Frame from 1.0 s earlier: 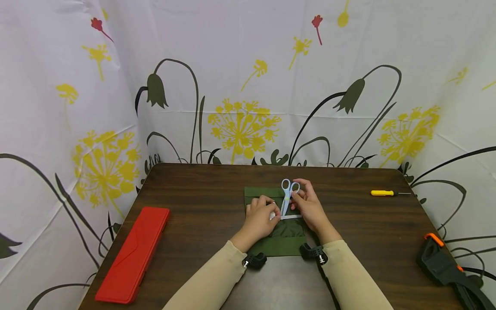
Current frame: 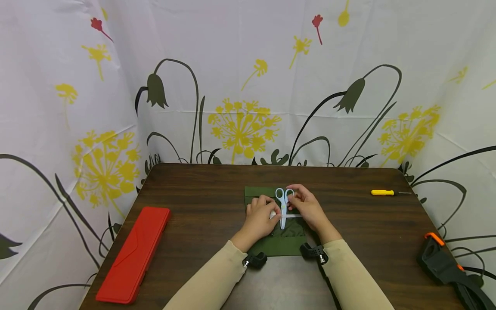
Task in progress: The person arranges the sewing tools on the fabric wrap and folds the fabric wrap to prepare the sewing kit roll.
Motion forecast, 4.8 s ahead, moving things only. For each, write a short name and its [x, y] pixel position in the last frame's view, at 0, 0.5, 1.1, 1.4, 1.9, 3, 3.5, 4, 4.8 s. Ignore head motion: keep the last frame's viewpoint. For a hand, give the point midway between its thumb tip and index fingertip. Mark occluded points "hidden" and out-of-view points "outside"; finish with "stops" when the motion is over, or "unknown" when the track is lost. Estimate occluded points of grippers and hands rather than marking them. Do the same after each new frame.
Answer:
light blue scissors: [284, 206] [283, 210] [282, 212] [282, 213] [282, 214] [277, 199] [274, 199] [269, 198] [268, 193]
green fabric tool wrap: [276, 221] [276, 221] [276, 221] [276, 221] [276, 221] [273, 212] [275, 212] [275, 210] [271, 198]
left hand: [270, 215] [271, 214] [270, 215] [270, 215] [268, 207] [238, 208] [240, 221] [244, 221] [241, 209]
right hand: [277, 191] [275, 196] [274, 197] [273, 199] [275, 201] [278, 209] [282, 207] [281, 207] [286, 211]

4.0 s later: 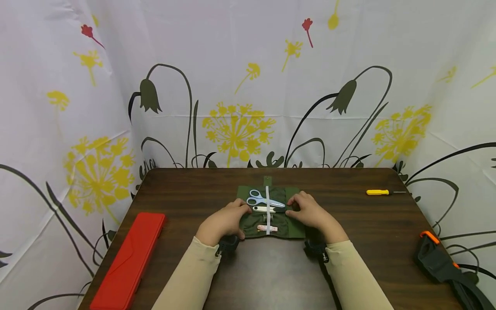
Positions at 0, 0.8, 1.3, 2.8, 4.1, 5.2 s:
green fabric tool wrap: [270, 212] [266, 200] [268, 198] [278, 211] [271, 213] [269, 210]
left hand: [240, 224] [237, 212] [233, 202] [257, 212] [257, 213] [257, 208]
right hand: [277, 209] [282, 212] [285, 201] [284, 202] [266, 190] [260, 198]

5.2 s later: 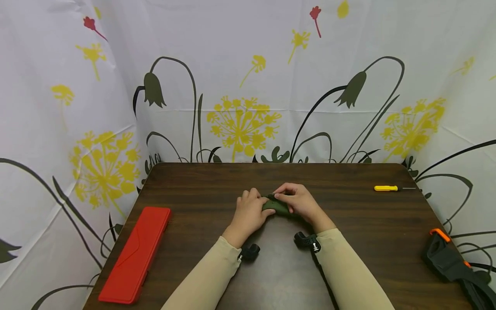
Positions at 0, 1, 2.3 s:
right hand: [265, 194] [264, 201] [262, 205]

